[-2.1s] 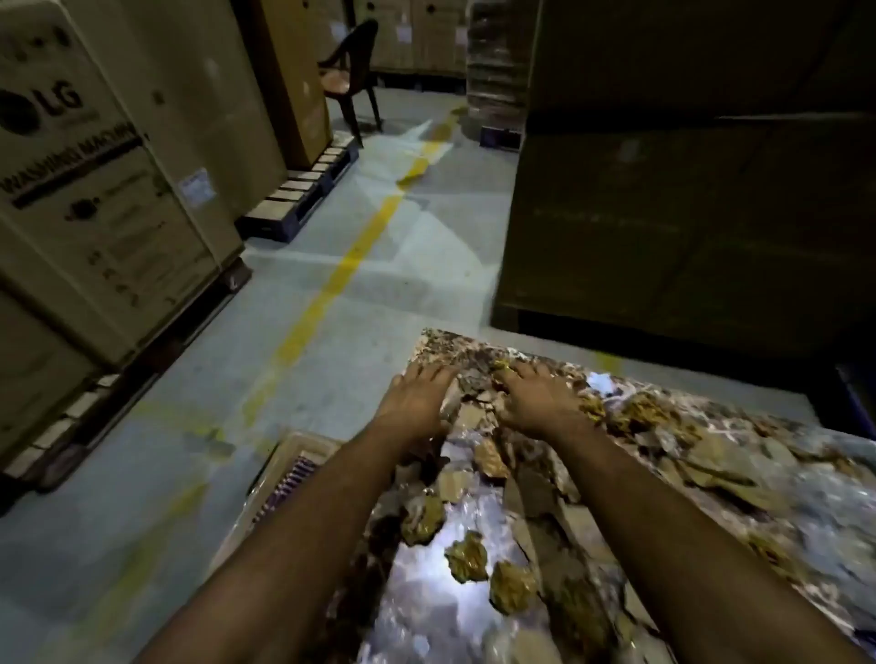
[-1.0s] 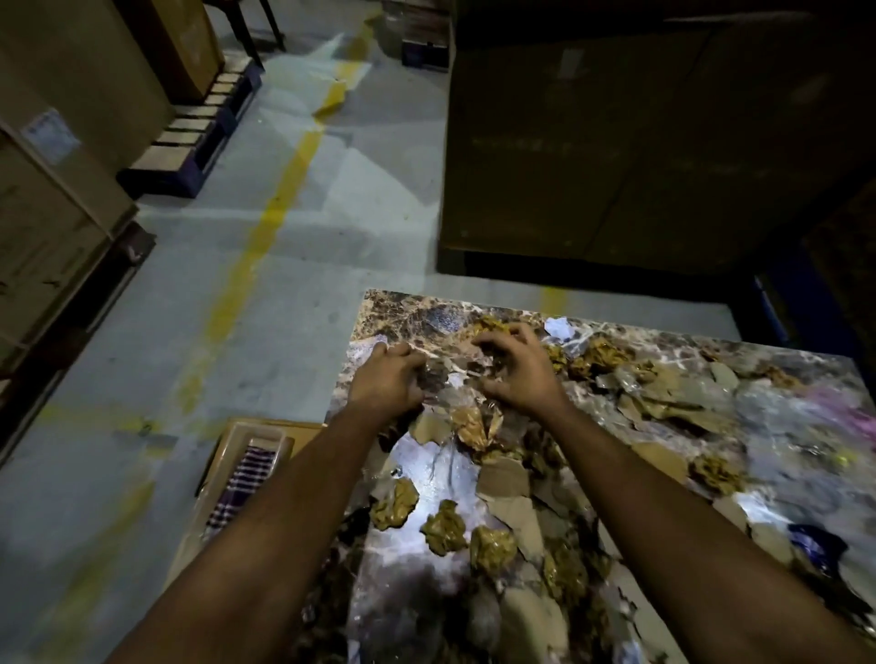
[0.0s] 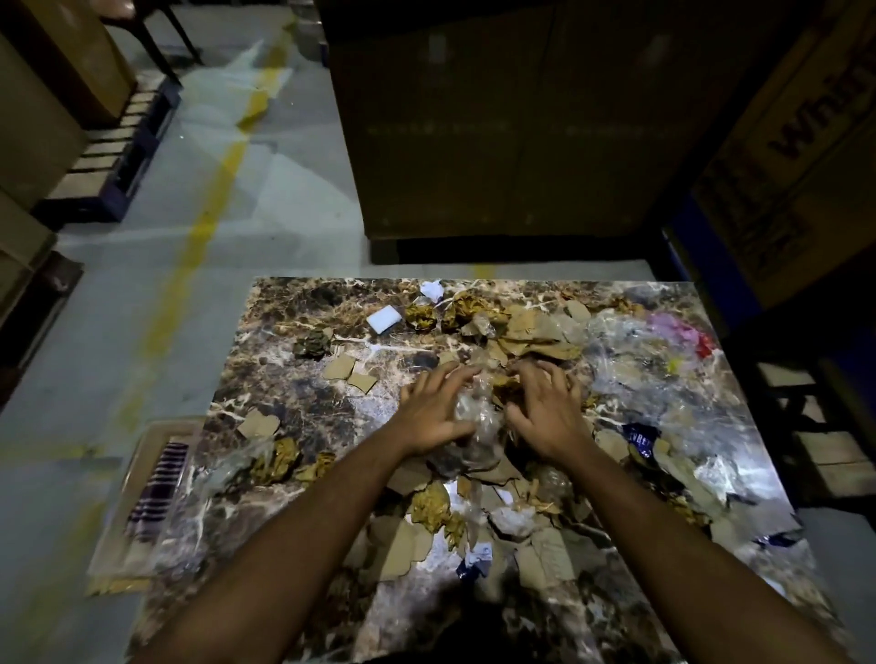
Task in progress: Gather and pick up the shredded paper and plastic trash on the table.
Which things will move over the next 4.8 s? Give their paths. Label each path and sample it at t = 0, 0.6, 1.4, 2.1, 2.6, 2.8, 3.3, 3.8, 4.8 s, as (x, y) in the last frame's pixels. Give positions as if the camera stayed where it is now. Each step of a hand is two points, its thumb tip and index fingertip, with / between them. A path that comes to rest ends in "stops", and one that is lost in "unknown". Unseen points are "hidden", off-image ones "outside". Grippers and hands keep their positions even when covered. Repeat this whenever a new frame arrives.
pile of shredded paper and plastic trash: (500, 431) (456, 409) (460, 412) (501, 425) (492, 403) (490, 404) (488, 419) (501, 430) (529, 434)
left hand: (480, 426)/(479, 366) (355, 376)/(339, 310) (361, 375)/(367, 364) (488, 406)/(491, 373) (451, 322)/(446, 279) (418, 325)/(433, 281) (422, 354)/(430, 353) (452, 387)/(461, 381) (484, 407)/(477, 364)
right hand: (509, 402)/(514, 370) (403, 328)/(403, 274) (385, 343)/(383, 334) (474, 427)/(489, 381) (476, 332)/(481, 278) (473, 347)/(471, 286) (488, 375)/(482, 320) (471, 441)/(476, 370) (538, 407)/(545, 360)

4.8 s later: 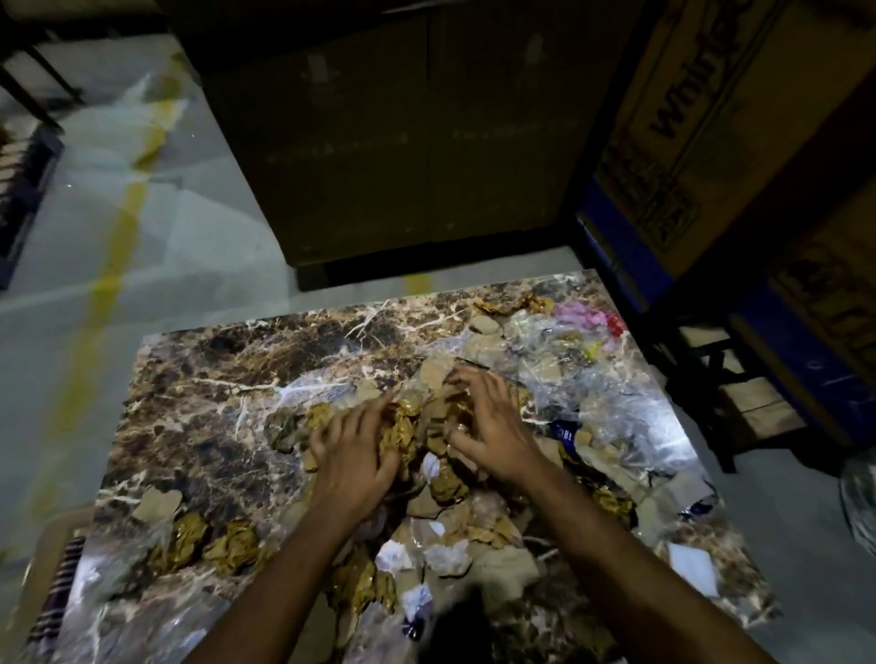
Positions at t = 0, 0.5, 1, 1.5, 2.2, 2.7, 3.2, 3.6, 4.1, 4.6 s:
pile of shredded paper and plastic trash: (445, 459) (494, 440) (505, 434) (486, 438) (403, 483) (403, 486) (438, 490) (433, 492) (409, 492) (404, 489)
blue plastic wrapper: (564, 435) (564, 435) (564, 435) (564, 435) (564, 435) (564, 435) (564, 435) (539, 457) (496, 471) (496, 471)
left hand: (395, 440)/(385, 394) (512, 357)/(494, 306) (516, 388)/(524, 318) (480, 349)/(494, 300) (417, 480)/(406, 425) (411, 473)/(414, 435) (414, 474)/(416, 437) (417, 472)/(419, 435) (414, 483)/(408, 455) (423, 497)/(383, 414)
right hand: (449, 429)/(452, 378) (536, 345)/(542, 294) (536, 390)/(533, 314) (497, 353)/(495, 312) (389, 496)/(409, 425) (408, 473)/(417, 403) (553, 501)/(581, 412) (528, 482)/(536, 439) (396, 464)/(404, 416) (384, 472)/(398, 414)

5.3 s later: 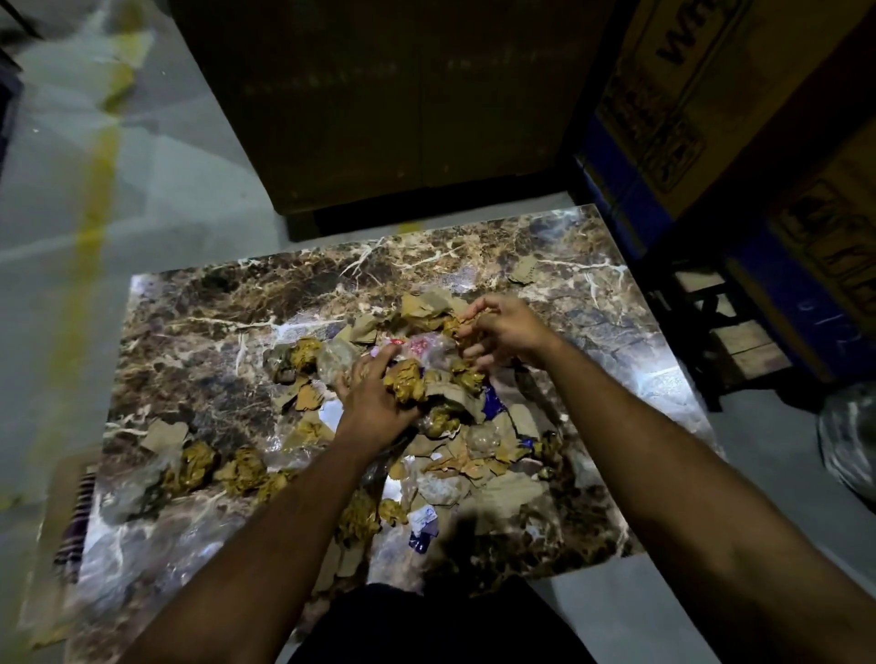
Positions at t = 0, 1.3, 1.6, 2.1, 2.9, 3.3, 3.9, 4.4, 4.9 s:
pile of shredded paper and plastic trash: (418, 404) (404, 405) (401, 408) (395, 417) (426, 421) (428, 425) (395, 415) (392, 406) (380, 407)
blue plastic wrapper: (490, 400) (490, 400) (490, 400) (490, 400) (490, 400) (490, 400) (484, 347) (418, 341) (421, 341)
white square scrap: (677, 482) (677, 482) (677, 482) (677, 482) (677, 482) (617, 454) (477, 372) (449, 357) hidden
left hand: (435, 402)/(401, 342) (427, 402)/(396, 351) (429, 413)/(415, 364) (427, 428)/(398, 338) (426, 409)/(429, 345) (428, 411)/(428, 346) (418, 415)/(426, 347) (426, 399)/(413, 351) (397, 381)/(387, 332)
right hand: (478, 321)/(469, 318) (423, 375)/(418, 346) (388, 368)/(406, 344) (404, 385)/(397, 348) (607, 446)/(652, 430) (565, 446)/(598, 429) (469, 381)/(481, 359) (397, 368)/(402, 341) (397, 379)/(401, 346)

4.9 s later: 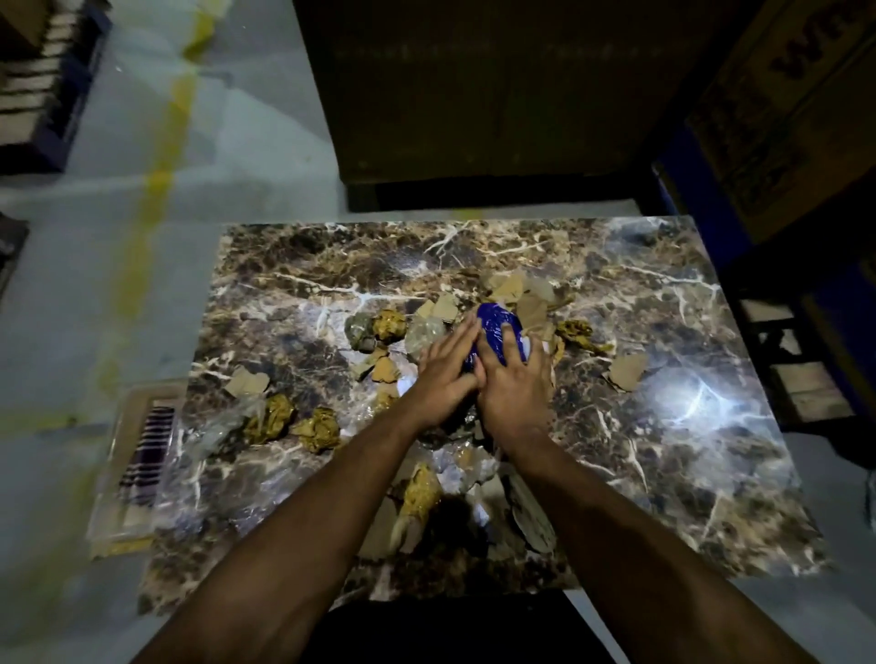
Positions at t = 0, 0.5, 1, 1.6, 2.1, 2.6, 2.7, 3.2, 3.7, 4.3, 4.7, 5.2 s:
pile of shredded paper and plastic trash: (458, 390) (449, 403) (453, 405) (451, 407) (456, 402) (458, 395) (463, 396) (472, 385) (462, 390) (460, 399) stops
left hand: (483, 367)/(476, 316) (318, 376)/(283, 330) (361, 426)/(335, 370) (383, 421)/(366, 372) (409, 444)/(387, 399) (405, 375)/(406, 363) (435, 355)/(437, 340) (480, 338)/(471, 303) (455, 307)/(458, 295) (414, 357)/(414, 314) (261, 475)/(232, 408) (310, 478)/(260, 429)
right hand: (479, 365)/(485, 333) (480, 360)/(488, 329) (484, 363)/(491, 332) (487, 361)/(491, 331) (486, 361)/(490, 330) (486, 362)/(489, 332) (483, 362)/(487, 333) (475, 359)/(491, 318) (436, 384)/(467, 327) (434, 385)/(468, 327) (432, 389)/(467, 332) (429, 391)/(462, 331)

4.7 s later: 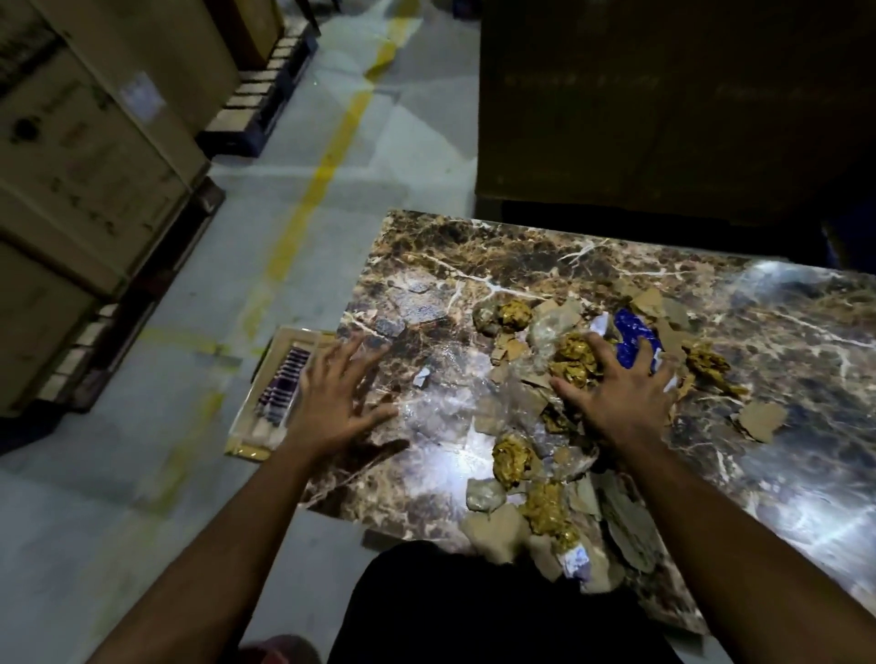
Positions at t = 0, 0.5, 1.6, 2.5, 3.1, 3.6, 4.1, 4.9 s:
pile of shredded paper and plastic trash: (575, 404) (575, 404) (581, 389) (573, 390) (576, 391) (578, 367) (585, 361) (586, 375)
blue plastic wrapper: (634, 337) (634, 337) (634, 337) (634, 337) (634, 337) (634, 337) (634, 337) (682, 307)
left hand: (397, 405)/(384, 347) (428, 425)/(394, 374) (558, 392)/(538, 319) (527, 532)/(556, 518) unknown
right hand: (551, 378)/(594, 336) (548, 379)/(590, 334) (553, 375)/(598, 327) (552, 378)/(598, 330) (553, 377)/(597, 329) (559, 353)/(609, 310) (567, 337)/(619, 297) (615, 359)/(635, 311)

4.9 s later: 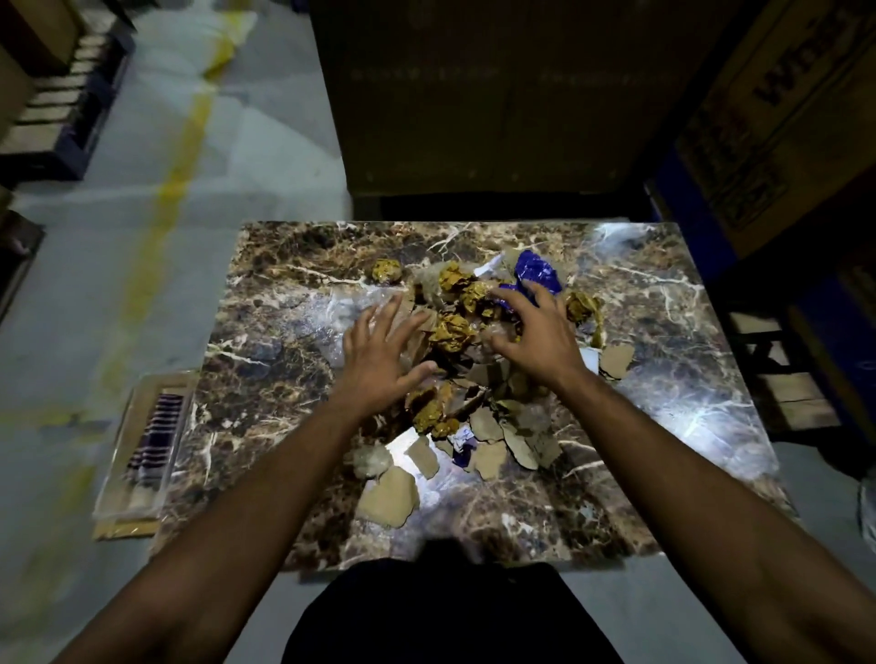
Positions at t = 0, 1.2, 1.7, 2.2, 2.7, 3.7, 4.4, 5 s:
pile of shredded paper and plastic trash: (468, 356) (492, 354) (481, 348) (468, 348) (460, 344) (490, 317) (475, 331) (479, 320)
blue plastic wrapper: (532, 278) (537, 289) (555, 281) stops
left hand: (436, 363)/(424, 313) (492, 328)/(489, 284) (421, 468)/(373, 396) (440, 468)/(406, 382) (419, 451)/(414, 392) (501, 287)/(487, 241) (494, 340)/(468, 271) (479, 298)/(467, 252)
right hand: (487, 336)/(496, 288) (553, 326)/(534, 296) (519, 454)/(566, 397) (412, 466)/(472, 398) (422, 465)/(435, 392) (481, 300)/(500, 245) (475, 297)/(480, 275) (491, 270)/(496, 233)

